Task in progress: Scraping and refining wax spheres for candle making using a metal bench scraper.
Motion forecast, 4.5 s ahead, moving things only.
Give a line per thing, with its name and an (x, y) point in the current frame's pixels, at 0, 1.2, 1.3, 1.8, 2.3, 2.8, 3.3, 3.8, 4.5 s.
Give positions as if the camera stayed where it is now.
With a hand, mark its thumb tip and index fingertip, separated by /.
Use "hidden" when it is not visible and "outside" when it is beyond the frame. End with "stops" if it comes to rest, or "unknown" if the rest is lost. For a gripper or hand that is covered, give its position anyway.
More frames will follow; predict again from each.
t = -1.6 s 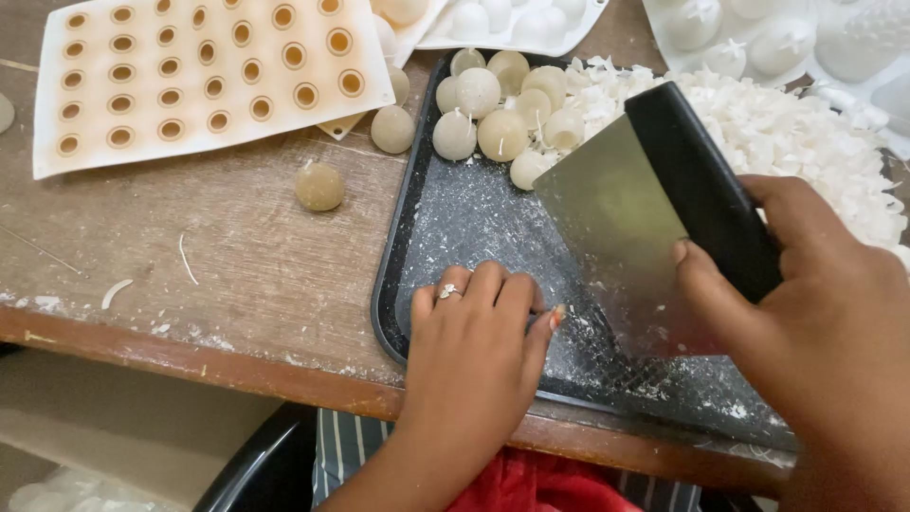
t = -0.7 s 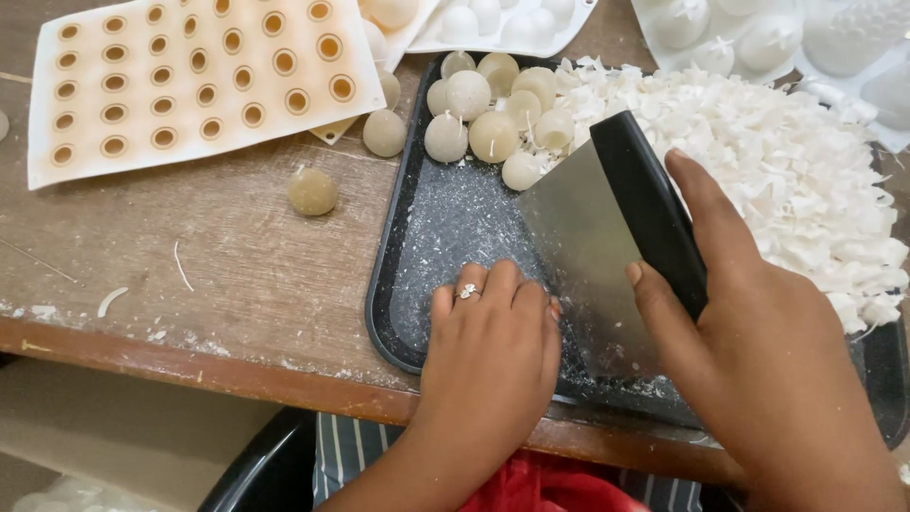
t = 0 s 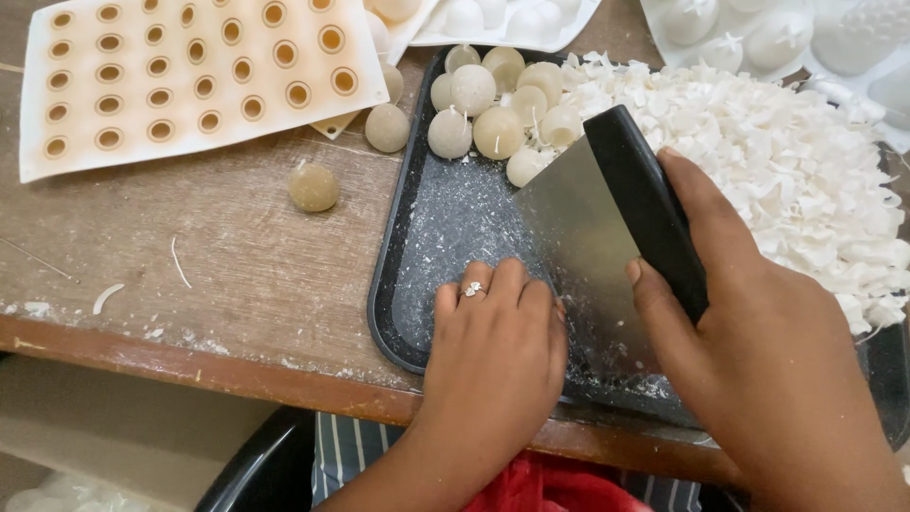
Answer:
metal bench scraper with black handle: (611, 239) (629, 239) (623, 239) (597, 230) (644, 239) (619, 241) (575, 232) (733, 230) (560, 235)
left hand: (558, 311)/(542, 316) (562, 319)/(544, 320) (561, 322)/(545, 321) (563, 328)/(541, 321) (560, 330)/(541, 323) (561, 330)/(542, 323) (561, 328)/(543, 321) (559, 323)/(544, 322) (428, 253)/(447, 268)
right hand: (646, 280)/(688, 163) (659, 274)/(702, 162) (652, 275)/(696, 166) (632, 274)/(664, 157) (670, 265)/(717, 157) (648, 279)/(690, 163) (612, 294)/(636, 172) (772, 251)/(842, 139) (592, 282)/(587, 147)

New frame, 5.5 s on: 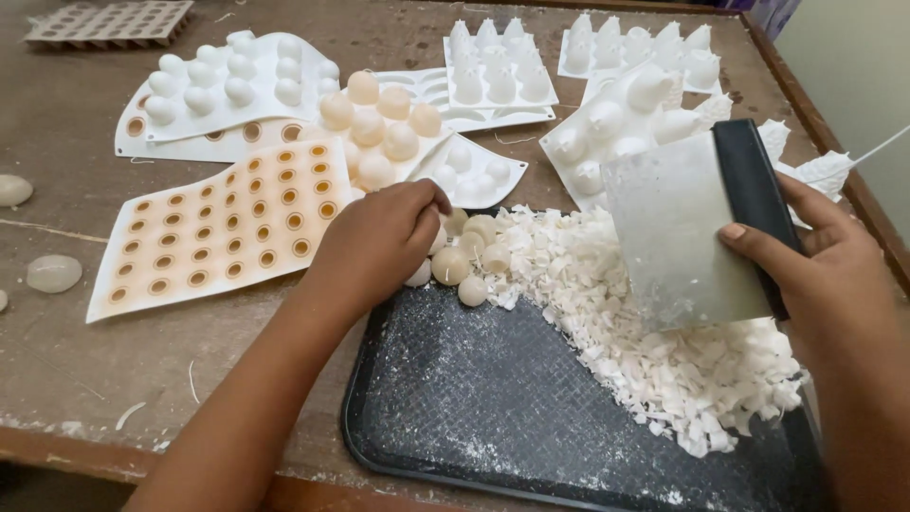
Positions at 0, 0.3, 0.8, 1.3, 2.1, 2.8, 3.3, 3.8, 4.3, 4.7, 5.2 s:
metal bench scraper with black handle: (697, 228) (699, 225) (685, 234) (674, 237) (650, 260) (607, 326) stops
small translucent white wax sphere: (496, 257) (496, 257) (496, 257) (496, 257) (486, 278) (498, 284) (527, 311) (530, 332) (533, 351) (528, 361) (516, 367)
small cream wax sphere: (472, 290) (472, 290) (472, 290) (472, 290) (494, 323) (488, 340) (519, 352) (542, 374) (534, 395) (526, 402) (498, 385)
left hand: (430, 209)/(434, 214) (437, 219)/(442, 208) (469, 257)/(466, 234) (472, 265)/(468, 254) (494, 272)/(486, 261) (497, 266)/(509, 280) (529, 305)/(540, 296) (533, 359)/(541, 321) (535, 382)/(535, 343) (529, 393)/(536, 351) (505, 397)/(534, 369)
right hand: (727, 236)/(760, 181) (732, 235)/(777, 176) (721, 241)/(773, 182) (709, 248)/(766, 182) (684, 268)/(726, 201) (631, 321)/(652, 277) (547, 339)/(552, 272) (550, 345)/(541, 342) (554, 361)/(552, 374) (550, 371)/(551, 385) (548, 387)/(551, 408)

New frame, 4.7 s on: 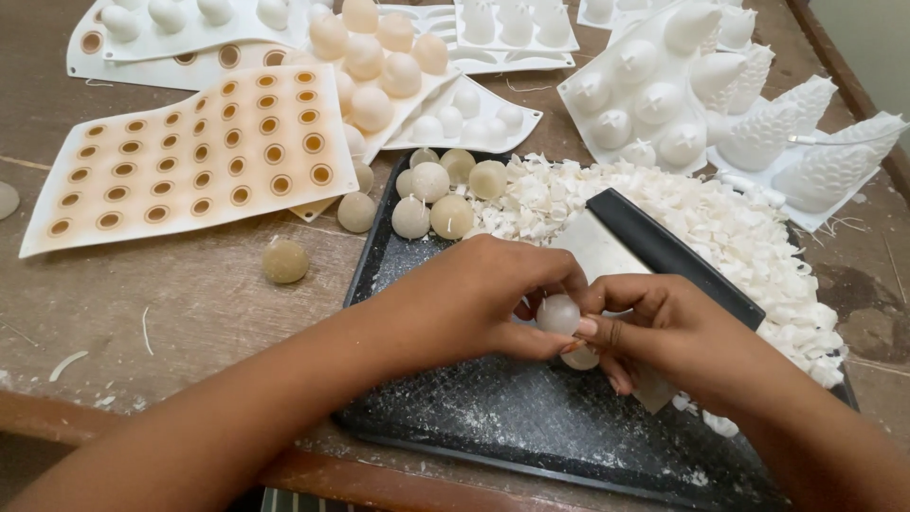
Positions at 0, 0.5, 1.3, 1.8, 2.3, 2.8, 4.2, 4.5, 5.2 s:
metal bench scraper with black handle: (647, 266) (647, 266) (647, 266) (647, 266) (636, 298) (621, 304) (678, 260) (716, 270) (596, 331)
small translucent white wax sphere: (557, 316) (545, 323) (497, 270) (513, 302) (489, 336) (470, 306) (518, 382) (520, 395) (526, 390)
small cream wax sphere: (579, 354) (541, 332) (488, 301) (479, 295) (472, 289) stops
left hand: (565, 349)/(573, 302) (538, 354)/(571, 322) (500, 300)/(524, 274) (515, 349)/(541, 309) (479, 380)/(509, 350) (461, 344)/(490, 313) (504, 423)/(554, 369) (507, 419)/(496, 394) (523, 416)/(502, 382)
right hand: (580, 328)/(579, 345) (581, 345)/(580, 370) (656, 277)/(642, 273) (737, 210)/(740, 191) (673, 253)/(701, 236) (625, 304)/(666, 248) (692, 255)/(726, 187) (761, 295)/(791, 248) (634, 392)/(639, 290)

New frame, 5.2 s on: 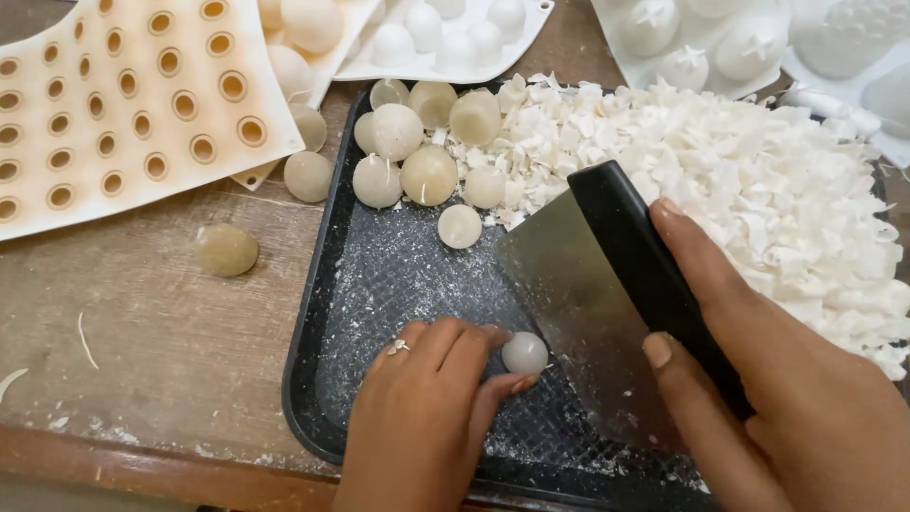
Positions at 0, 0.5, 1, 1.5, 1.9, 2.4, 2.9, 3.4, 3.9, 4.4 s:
metal bench scraper with black handle: (619, 302) (592, 296) (666, 291) (618, 317) (598, 321) (636, 313) (611, 333) (623, 323) (619, 324) (592, 322)
left hand: (522, 383)/(497, 343) (513, 379)/(487, 376) (511, 376)/(491, 370) (508, 376)/(493, 367) (505, 375)/(494, 370) (512, 374)/(492, 371) (510, 376)/(496, 370) (515, 377)/(492, 374) (517, 376)/(491, 370) (510, 370)/(496, 367)
right hand: (658, 353)/(680, 226) (641, 347)/(641, 215) (711, 336)/(712, 202) (665, 373)/(658, 244) (651, 368)/(622, 244) (686, 360)/(675, 236) (666, 387)/(649, 264) (680, 371)/(661, 251) (675, 370)/(654, 254) (658, 372)/(629, 260)

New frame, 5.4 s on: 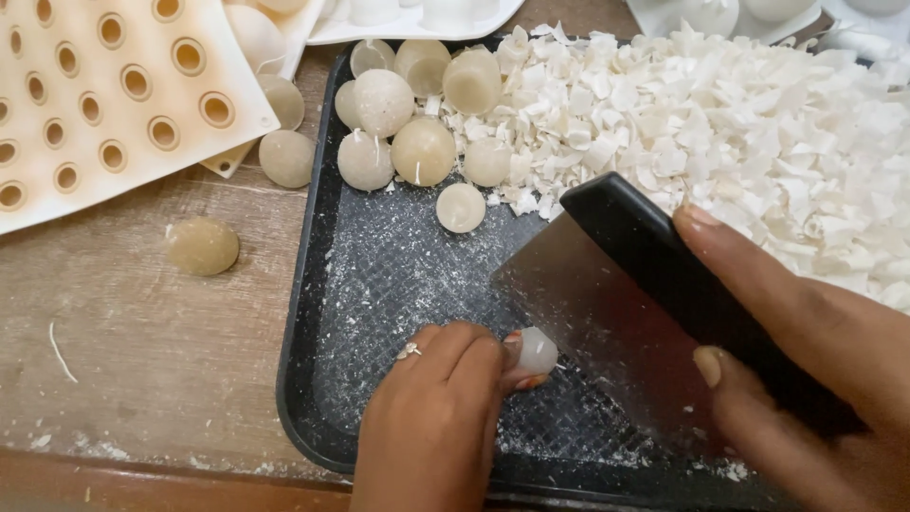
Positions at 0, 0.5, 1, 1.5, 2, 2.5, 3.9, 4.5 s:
metal bench scraper with black handle: (654, 310) (641, 313) (630, 307) (616, 297) (589, 300) (622, 301) (652, 330) (646, 341)
right hand: (708, 360)/(704, 229) (700, 363)/(686, 229) (683, 355)/(671, 222) (669, 359)/(673, 223) (653, 358)/(637, 232) (673, 346)/(659, 218) (719, 374)/(689, 249) (715, 393)/(679, 269)

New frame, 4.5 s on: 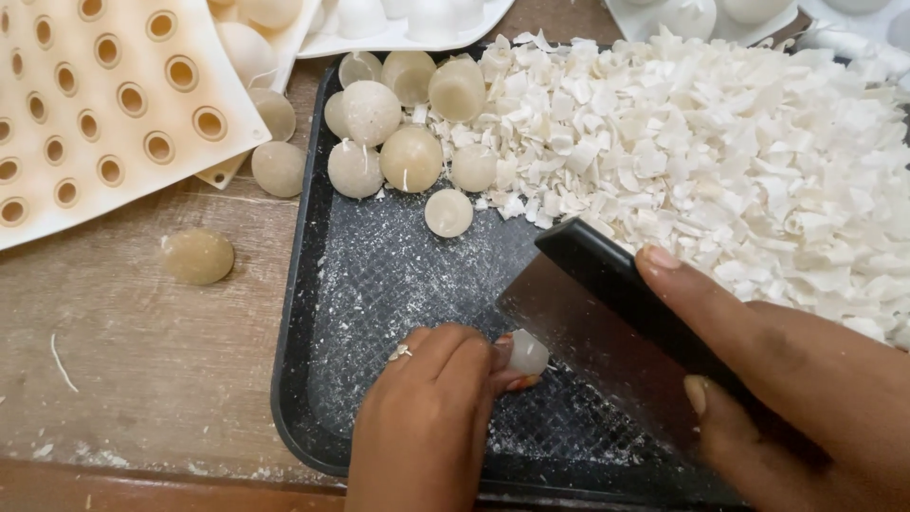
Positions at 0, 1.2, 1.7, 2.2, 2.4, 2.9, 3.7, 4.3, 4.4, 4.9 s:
metal bench scraper with black handle: (633, 338) (596, 336) (630, 340) stops
right hand: (702, 389)/(662, 267) (688, 399)/(646, 288) (712, 393)/(669, 273) (707, 392)/(669, 275) (707, 391)/(671, 271) (703, 389)/(672, 272) (706, 392)/(672, 276) (709, 385)/(680, 272) (701, 391)/(673, 269) (703, 388)/(669, 273)

